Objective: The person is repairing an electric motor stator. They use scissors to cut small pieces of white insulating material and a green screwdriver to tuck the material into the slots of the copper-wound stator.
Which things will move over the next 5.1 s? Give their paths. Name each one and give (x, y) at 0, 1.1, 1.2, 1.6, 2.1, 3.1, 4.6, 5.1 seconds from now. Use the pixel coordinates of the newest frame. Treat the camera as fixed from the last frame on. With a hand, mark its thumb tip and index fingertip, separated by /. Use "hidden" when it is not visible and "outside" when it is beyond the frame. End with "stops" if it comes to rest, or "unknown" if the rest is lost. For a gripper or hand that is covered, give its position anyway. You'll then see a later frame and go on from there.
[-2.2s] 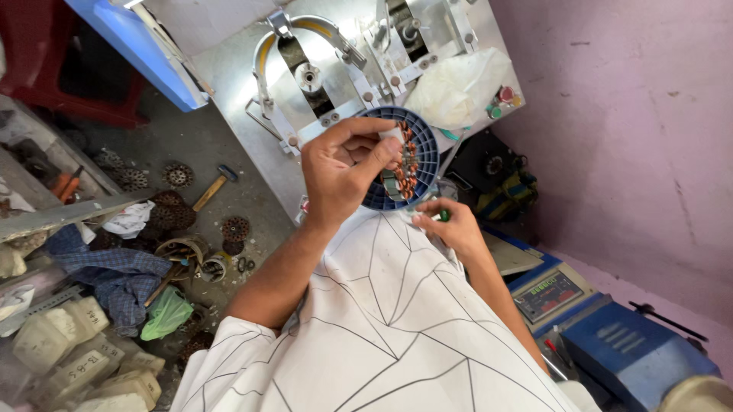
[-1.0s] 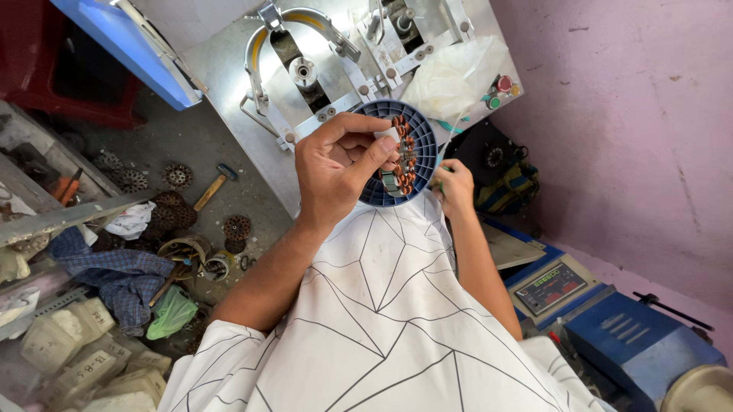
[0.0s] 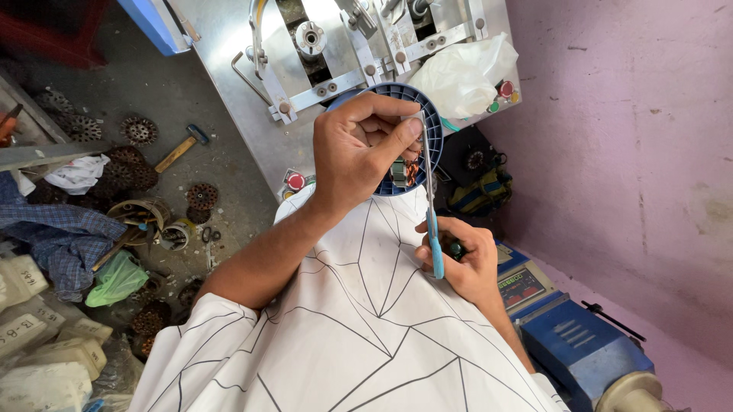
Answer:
blue-handled scissors: (432, 206) (442, 162) (434, 158) (441, 135) stops
green screwdriver: (455, 248) (454, 203) (456, 205) (462, 217) (454, 225) (465, 207) (464, 220) (472, 208)
small white insulation piece: (415, 118) (410, 129) (410, 139) (420, 191) (423, 187) (426, 184) (424, 193) (429, 187)
left hand: (415, 121)/(416, 111) (407, 133)/(404, 120) (402, 140)/(403, 128) (414, 184)/(417, 180) (414, 187)/(419, 178) (418, 179)/(424, 177) (417, 189)/(419, 183) (416, 192)/(424, 185)
right hand: (416, 248)/(421, 231) (431, 196)/(458, 182) (422, 187)/(440, 170) (423, 197)/(434, 185) (426, 191)/(431, 186) (424, 190)/(437, 181) (430, 195)/(434, 186) (428, 196)/(433, 180)

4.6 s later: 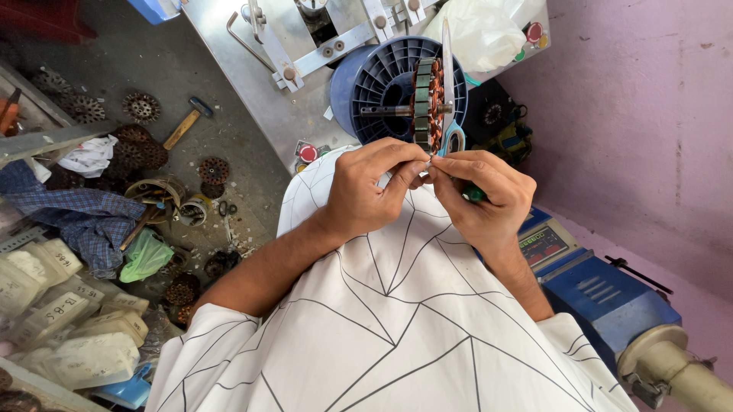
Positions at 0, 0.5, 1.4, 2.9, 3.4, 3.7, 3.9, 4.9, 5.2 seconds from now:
green screwdriver: (474, 193) (484, 180) (466, 173) (492, 120) (489, 122) (525, 111) (525, 107) (495, 130) (491, 134)
copper-wound stator: (427, 103) (427, 103) (407, 120) (386, 134) (385, 136) (380, 131) (385, 126) (392, 115) (392, 117)
small white insulation piece: (427, 167) (432, 160) (424, 124) (415, 137) (409, 139) (409, 126) stops
left hand: (420, 161)/(422, 154) (419, 166)/(427, 158) (427, 138)/(447, 105) (414, 160)/(436, 108) (409, 156)/(432, 108) (408, 157)/(434, 107) (417, 175)/(438, 116) (441, 151)/(419, 128) (441, 151)/(421, 129)
right hand: (436, 167)/(440, 158) (434, 168)/(439, 151) (444, 134)/(447, 127) (440, 133)/(445, 126) (439, 136)/(442, 126) (533, 90)/(555, 69) (558, 86)/(562, 82) (451, 127)/(531, 117) (448, 127)/(527, 124)

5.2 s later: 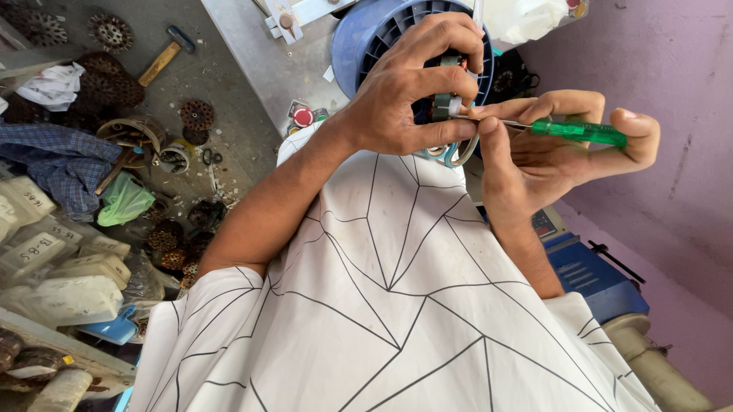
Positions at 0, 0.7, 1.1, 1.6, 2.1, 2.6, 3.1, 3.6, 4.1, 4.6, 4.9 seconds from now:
green screwdriver: (545, 128) (524, 153) (573, 87) (519, 57) (532, 75) (523, 64) (516, 64) (517, 66) (503, 78) (574, 109) (536, 165)
small white insulation piece: (455, 105) (455, 105) (455, 105) (448, 118) (439, 117) (445, 122) (448, 121) hidden hidden hidden hidden
left hand: (477, 139)/(457, 111) (474, 138)/(455, 111) (443, 143)/(473, 71) (429, 141)/(453, 81) (425, 144)/(446, 85) (430, 146)/(444, 93) (433, 141)/(438, 91) (433, 143)/(438, 93) (435, 164)/(470, 61) (461, 142)/(471, 77) (460, 152)/(473, 63)
right hand: (491, 112)/(597, 124) (479, 118)/(556, 162) (496, 101)/(514, 81) (462, 105)/(470, 99) (452, 123)/(464, 107) (466, 113)/(473, 107) (468, 106)/(478, 100) (468, 111)/(479, 107) (463, 103)/(480, 90) (541, 99)/(573, 90) (495, 141)/(622, 172)

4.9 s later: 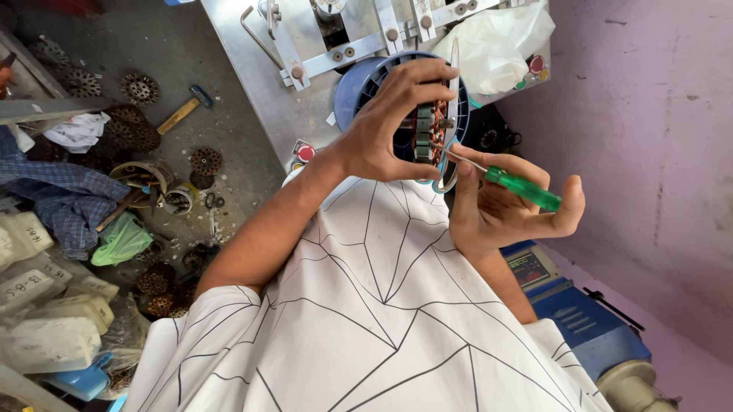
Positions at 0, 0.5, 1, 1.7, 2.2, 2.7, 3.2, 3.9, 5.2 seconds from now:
green screwdriver: (502, 179) (473, 196) (498, 162) (490, 97) (593, 112) (518, 63) (521, 113) (513, 108) (469, 66)
left hand: (441, 175)/(448, 99) (422, 155)/(446, 121) (423, 151)/(444, 118) (419, 138)/(441, 112) (418, 132)/(442, 103) (414, 114)/(429, 48) (418, 102)/(435, 66) (458, 202)/(465, 161) (492, 316)/(483, 284)
right hand: (468, 161)/(567, 179) (451, 171)/(499, 208) (472, 150)/(533, 155) (465, 109)/(516, 75) (596, 71)/(625, 60) (510, 62)/(513, 56) (486, 65)/(486, 60) (478, 66)/(479, 64) (462, 63)/(463, 59)

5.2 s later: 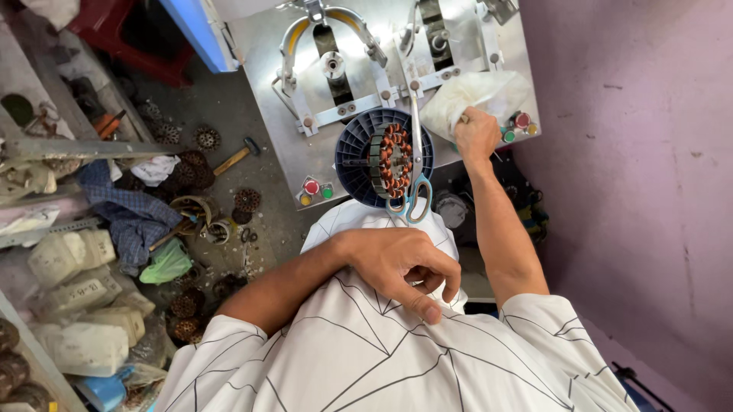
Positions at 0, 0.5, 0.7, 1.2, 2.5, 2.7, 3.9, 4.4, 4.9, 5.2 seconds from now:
green screwdriver: (463, 119) (464, 114) (473, 107) hidden hidden hidden (444, 70) (474, 95) (525, 125) (501, 182)
left hand: (434, 324)/(438, 301) (433, 307)/(437, 278) (413, 282)/(416, 257) (349, 158)/(346, 150) unknown
right hand: (456, 116)/(457, 113) (460, 111)/(461, 107) (469, 104)/(469, 101) (522, 53)/(528, 22) outside outside (443, 67)/(444, 66) (471, 95)/(469, 92) (507, 117)/(516, 116) (460, 176)/(480, 170)

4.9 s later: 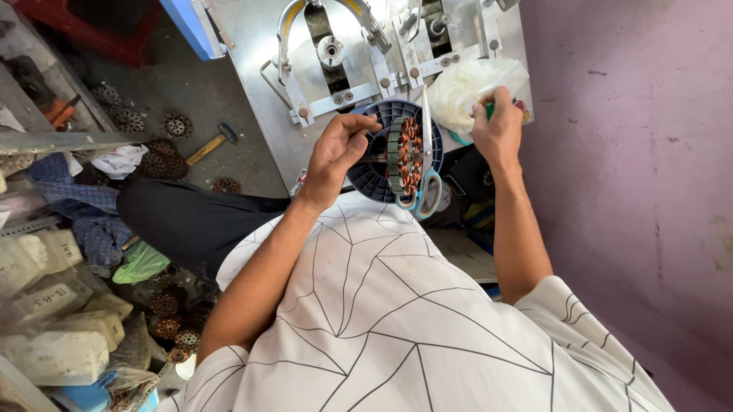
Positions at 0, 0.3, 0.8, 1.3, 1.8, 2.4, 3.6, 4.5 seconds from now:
blue-handled scissors: (427, 162) (427, 162) (434, 141) (445, 165) (431, 204) (410, 204) (415, 134) (415, 134)
green screwdriver: (489, 110) (470, 167) (441, 192) (477, 198) (458, 241) (447, 244) (442, 205) (430, 205)
small white insulation piece: hidden (420, 167) (390, 146) (389, 142) (380, 133) (374, 127) (399, 186) (397, 185)
left hand: (366, 137)/(372, 122) (413, 177)/(408, 139) (384, 144)/(381, 136) (386, 145)/(388, 133) (380, 134)/(378, 123) (375, 132)/(375, 120) (394, 185)/(393, 179) (392, 181)/(394, 176)
right hand: (473, 103)/(480, 102) (433, 162)/(451, 157) (422, 192)/(436, 170) (450, 205)/(466, 186) (424, 252)/(425, 215) (404, 249)/(409, 222) (406, 184)/(409, 178) (404, 183)/(407, 178)

